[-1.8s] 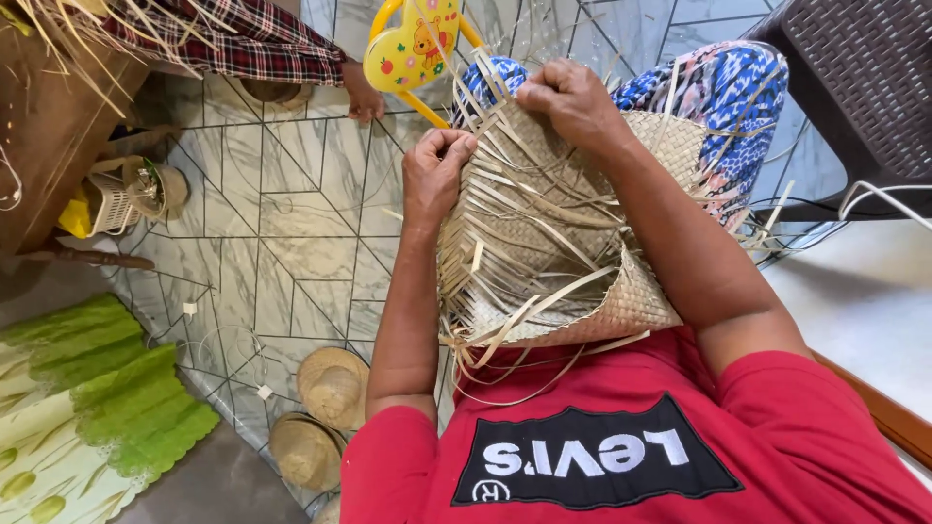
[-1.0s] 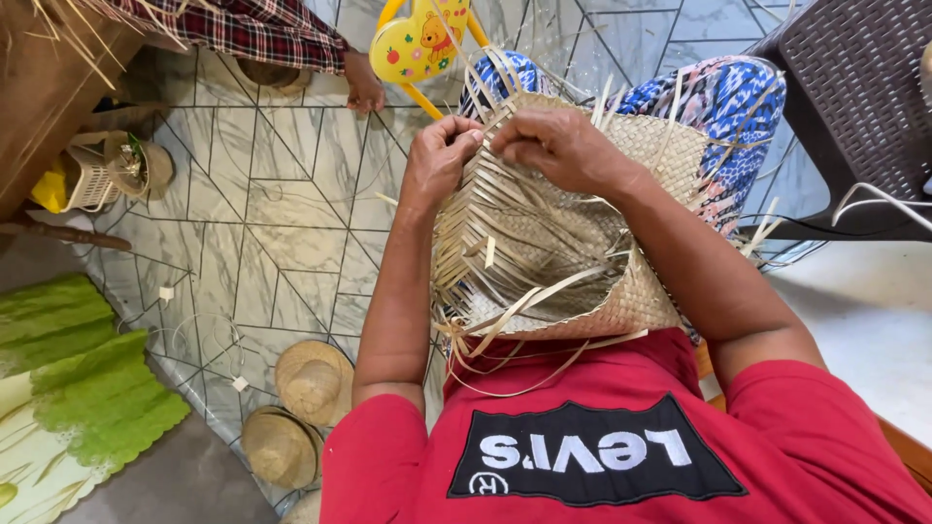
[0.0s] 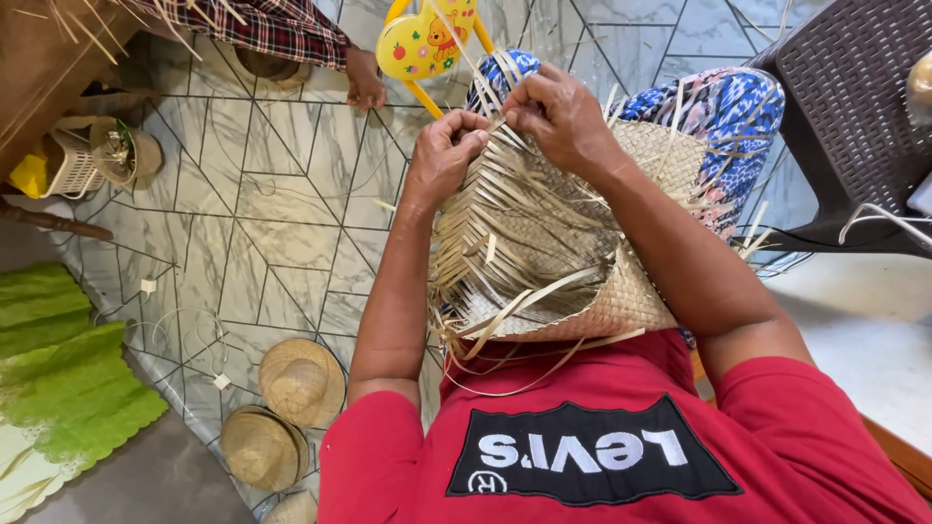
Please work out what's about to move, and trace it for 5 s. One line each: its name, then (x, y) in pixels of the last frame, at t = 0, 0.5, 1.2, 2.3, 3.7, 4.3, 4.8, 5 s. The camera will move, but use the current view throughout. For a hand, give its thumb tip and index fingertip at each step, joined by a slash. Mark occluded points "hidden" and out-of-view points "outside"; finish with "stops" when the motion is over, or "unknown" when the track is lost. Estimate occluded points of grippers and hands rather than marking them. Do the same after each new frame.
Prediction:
left hand: (481, 140)/(486, 134) (474, 138)/(478, 138) (489, 132)/(490, 132) (489, 131)/(488, 136) (500, 117)/(501, 127) (516, 128)/(509, 130) (505, 121)/(497, 131) (502, 121)/(496, 130)
right hand: (507, 111)/(515, 117) (476, 113)/(495, 111) (538, 105)/(524, 110) (492, 103)/(503, 101) (527, 115)/(527, 125) (514, 97)/(518, 110) (510, 116)/(542, 124) (516, 123)/(532, 121)

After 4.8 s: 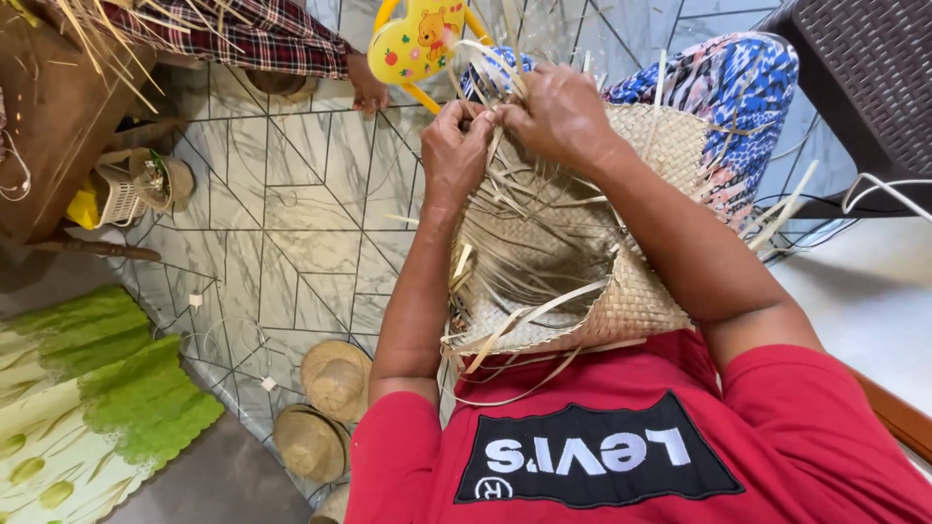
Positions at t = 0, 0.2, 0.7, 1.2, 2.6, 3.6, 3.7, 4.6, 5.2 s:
left hand: (493, 113)/(487, 124) (490, 113)/(486, 122) (486, 113)/(474, 112) (488, 107)/(475, 113) (498, 139)/(482, 142) (467, 103)/(437, 92) (464, 100)/(369, 57) (472, 118)/(461, 121) (526, 92)/(524, 72)
right hand: (501, 105)/(536, 109) (508, 112)/(525, 107) (593, 47)/outside (495, 161)/(501, 132) (498, 104)/(517, 113) (513, 98)/(527, 117) (513, 98)/(529, 117) (509, 98)/(529, 118) (520, 95)/(532, 114)

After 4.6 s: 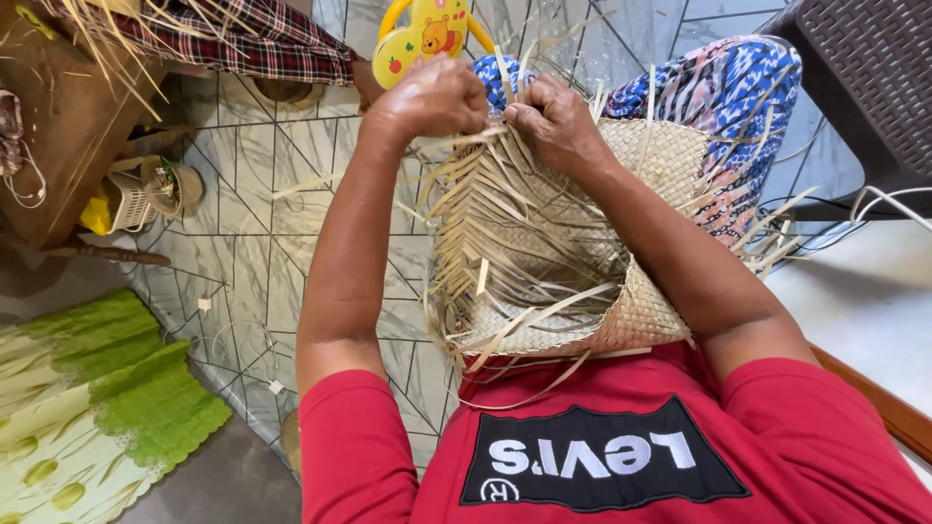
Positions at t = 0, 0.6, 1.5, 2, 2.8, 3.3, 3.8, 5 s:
left hand: (474, 125)/(463, 129) (524, 101)/(522, 81) (488, 133)/(477, 141) (476, 142)/(476, 142) (476, 144)/(481, 138) (470, 143)/(476, 143) (476, 143)/(482, 143) (478, 143)/(476, 144)
right hand: (511, 105)/(531, 125) (522, 103)/(533, 121) (524, 92)/(520, 110) (519, 100)/(527, 112) (519, 140)/(526, 149) (511, 134)/(520, 130) (504, 132)/(513, 142) (499, 144)/(511, 154)

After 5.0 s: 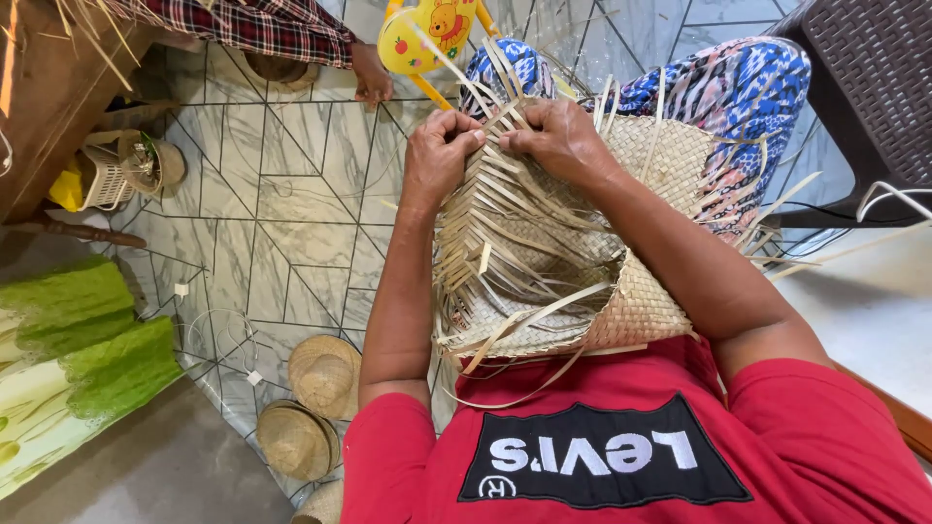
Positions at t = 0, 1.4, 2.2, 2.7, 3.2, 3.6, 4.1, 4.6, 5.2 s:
left hand: (478, 137)/(476, 138) (476, 127)/(478, 126) (482, 129)/(482, 131) (481, 126)/(487, 124) (485, 116)/(484, 124) (486, 119)/(490, 127) (501, 121)/(481, 122) (497, 127)/(483, 122) (483, 114)/(482, 115)
right hand: (500, 139)/(511, 149) (478, 93)/(484, 95) (492, 117)/(487, 99) (498, 158)/(495, 148) (526, 103)/(513, 111) (499, 134)/(520, 143) (500, 108)/(491, 118) (473, 114)/(496, 109) (485, 144)/(503, 144)

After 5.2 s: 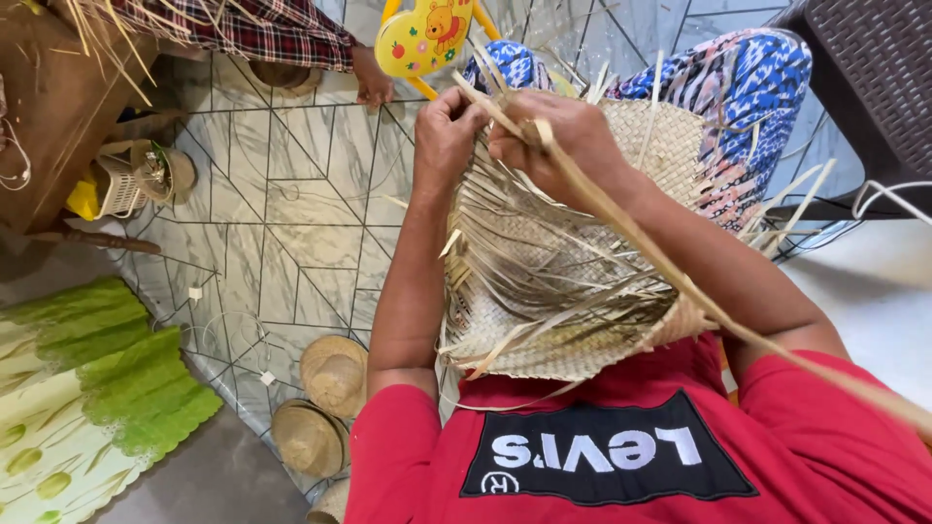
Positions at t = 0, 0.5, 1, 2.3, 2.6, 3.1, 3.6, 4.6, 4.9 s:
partly woven straw bag: (571, 237) (569, 235) (569, 237) (572, 236) (572, 238) (572, 237) (572, 242) (472, 209) (463, 210)
left hand: (484, 112)/(483, 113) (488, 100)/(491, 115) (493, 109)/(493, 117) (485, 115)/(486, 118) (490, 122)/(486, 112) (491, 118)/(490, 107) (495, 113)/(493, 117) (361, 141)/(366, 142) (355, 146)/(360, 145)
right hand: (486, 141)/(503, 140) (506, 125)/(528, 130) (503, 125)/(520, 131) (503, 92)/(495, 75) (497, 81)/(488, 71) (494, 98)/(487, 81) (502, 133)/(494, 122) (489, 346)/(471, 334) (485, 326)/(463, 282)

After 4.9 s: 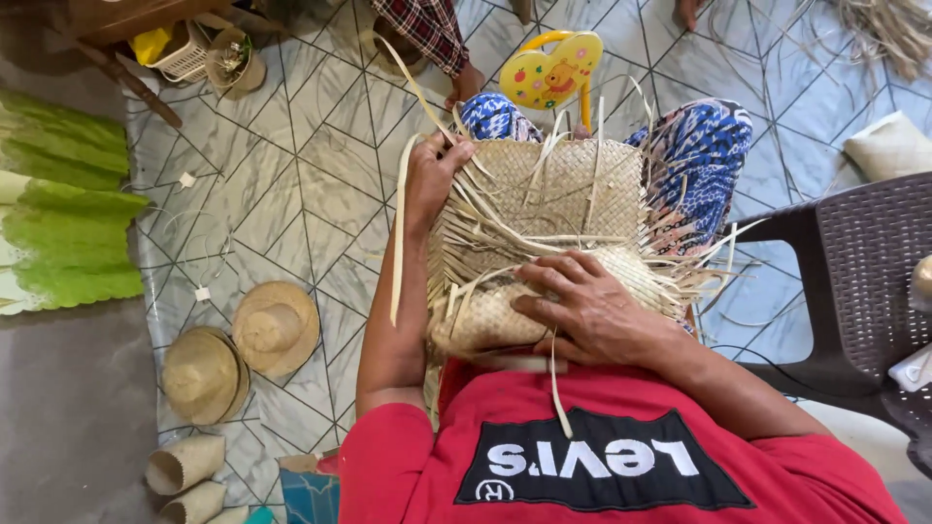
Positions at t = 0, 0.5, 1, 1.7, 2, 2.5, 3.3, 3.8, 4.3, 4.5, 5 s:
partly woven straw bag: (542, 245) (534, 231) (576, 245) (650, 249) (605, 258) (624, 293) (655, 338) (653, 328) (654, 325) (658, 319) (638, 320)
left hand: (472, 147)/(471, 148) (448, 154)/(448, 153) (503, 227)/(496, 216) (594, 181)/(582, 182) (562, 150)/(562, 152) (630, 186)/(604, 194) (662, 202)/(641, 212) (559, 29)/(562, 47) (627, 282)/(631, 273) (625, 263)/(633, 255) (650, 181)/(622, 180)
right hand: (528, 347)/(519, 302) (542, 324)/(532, 288) (543, 295)/(545, 267) (614, 298)/(601, 257) (609, 314)/(595, 288) (617, 332)/(604, 310) (642, 306)/(615, 278) (617, 311)/(595, 287) (644, 371)/(625, 374) (680, 327)/(648, 311) (630, 217)/(638, 207)

